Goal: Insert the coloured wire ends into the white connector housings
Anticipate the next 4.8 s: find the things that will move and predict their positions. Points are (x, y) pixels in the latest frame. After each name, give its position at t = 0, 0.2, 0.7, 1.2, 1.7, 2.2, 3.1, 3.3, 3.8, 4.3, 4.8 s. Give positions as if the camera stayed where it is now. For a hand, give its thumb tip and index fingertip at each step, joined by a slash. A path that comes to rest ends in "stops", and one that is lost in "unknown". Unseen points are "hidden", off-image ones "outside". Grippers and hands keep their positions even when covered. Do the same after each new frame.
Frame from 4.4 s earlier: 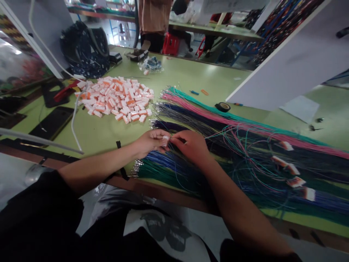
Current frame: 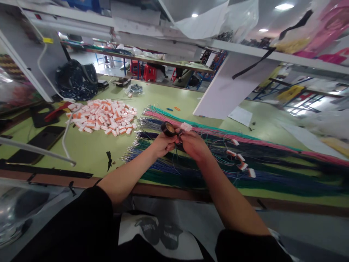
white and orange connector housing: (186, 127) (193, 125) (185, 128) (178, 127) (181, 129) (190, 139) (241, 161) (234, 156) hidden hidden hidden
black tape roll: (168, 130) (188, 144) (184, 139) (177, 142) (197, 127) (200, 142) hidden hidden (198, 116) (181, 116) (177, 121)
left hand: (183, 136)/(179, 133) (184, 140)/(179, 137) (176, 137)/(178, 136) (176, 136)/(173, 141) (178, 140)/(178, 137) (184, 145)/(182, 147) (169, 142)/(172, 138) (140, 133)/(140, 132) (125, 130)/(124, 128) (130, 134)/(131, 132) (133, 136)/(132, 134)
right hand: (179, 135)/(176, 131) (184, 128)/(183, 130) (178, 142)/(178, 138) (177, 140)/(175, 143) (183, 130)/(187, 125) (186, 141)/(190, 139) (236, 159)/(248, 165) (238, 156)/(247, 164) (196, 119)/(196, 112) (178, 119)/(180, 116) (142, 137)/(143, 138)

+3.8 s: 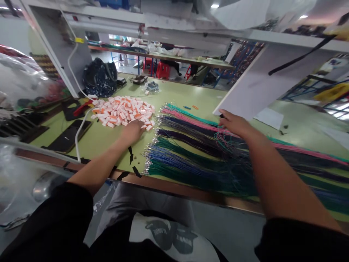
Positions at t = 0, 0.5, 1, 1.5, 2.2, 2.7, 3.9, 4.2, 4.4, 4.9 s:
black tape roll: (222, 116) (201, 116) (200, 121) stops
white and orange connector housing: hidden hidden (150, 134) (142, 122) (148, 161) (154, 166) (156, 169) stops
dark green wire: hidden hidden hidden (159, 167) (166, 166) (164, 170) (163, 175) stops
left hand: (145, 128)/(143, 125) (148, 132)/(149, 130) (151, 134)/(150, 132) (145, 127)/(144, 116) (149, 167)/(151, 154) (155, 171)/(157, 157) (158, 175)/(161, 162) stops
right hand: (221, 120)/(220, 112) (198, 119)/(200, 115) (165, 135)/(165, 137) (160, 167)/(158, 170) (169, 166)/(168, 168) (166, 170)/(165, 174) (166, 174)/(164, 179) (166, 173)/(164, 179) (166, 173)/(164, 178) (164, 174)/(161, 178)

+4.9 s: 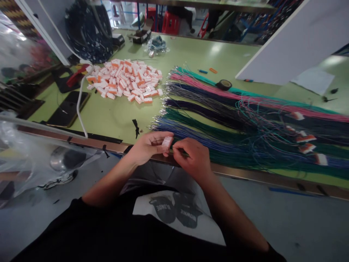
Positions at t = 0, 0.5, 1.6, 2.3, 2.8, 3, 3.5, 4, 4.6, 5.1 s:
blue wire: hidden (202, 135) (177, 142) (175, 144) (171, 145) hidden hidden hidden hidden hidden
green wire: hidden hidden hidden hidden hidden hidden (213, 122) (195, 124) (177, 141) (174, 142)
left hand: (171, 149)/(174, 136) (169, 153)/(170, 140) (169, 148)/(168, 134) (170, 146)/(171, 134) (170, 152)/(173, 138) (170, 154)/(173, 140) (168, 146)/(171, 134) (168, 141)/(169, 134) (168, 143)/(167, 134) (170, 144)/(168, 135)
right hand: (175, 147)/(172, 152) (202, 137)/(199, 136) (180, 142)/(177, 145) (179, 143)/(176, 149) (173, 146)/(170, 150) (186, 137)/(183, 139) (214, 121)/(210, 121) (197, 126)/(194, 123) (181, 141)/(179, 148) (179, 143)/(177, 149)

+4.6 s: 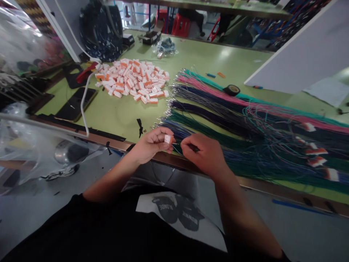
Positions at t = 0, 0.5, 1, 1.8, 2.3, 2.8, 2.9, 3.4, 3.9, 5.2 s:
white and orange connector housing: (168, 139) (169, 140) (172, 146) (172, 144) (172, 143) (171, 139) (170, 139) (170, 138) (170, 139) (186, 119)
black wire: hidden hidden hidden (223, 107) (237, 107) (178, 137) (178, 138) (180, 141) (178, 141) hidden
left hand: (172, 145)/(171, 136) (174, 146)/(172, 137) (175, 152)/(175, 142) (175, 150)/(175, 140) (176, 149)/(175, 140) (174, 145)/(173, 136) (173, 145)/(173, 135) (173, 145)/(172, 136) (174, 144)/(173, 136) (188, 126)/(190, 118)
right hand: (185, 144)/(182, 150) (182, 145)/(180, 151) (179, 146)/(176, 152) (220, 111)/(216, 109) (242, 104)/(234, 107) (182, 137)/(177, 139) (181, 138)/(177, 140) (185, 140)/(183, 145) (182, 141)/(179, 146) (220, 105)/(218, 103)

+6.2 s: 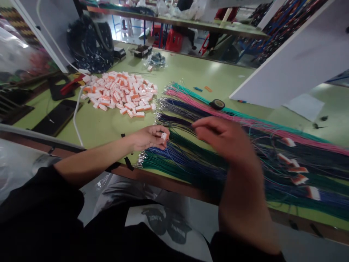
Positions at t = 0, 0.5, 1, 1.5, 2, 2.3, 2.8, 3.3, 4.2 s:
grey wire: (191, 126) (174, 136) (172, 138) (170, 139) (170, 138) hidden hidden hidden hidden
pink wire: hidden hidden hidden hidden hidden hidden (188, 103) (181, 115) (173, 137)
right hand: (199, 127)/(194, 128) (179, 135)/(175, 140) (176, 137)/(175, 144) (173, 136)/(173, 145) (171, 139)/(172, 145) (178, 133)/(178, 139) (187, 105)/(186, 109) (182, 116)/(179, 115) (177, 136)/(176, 141)

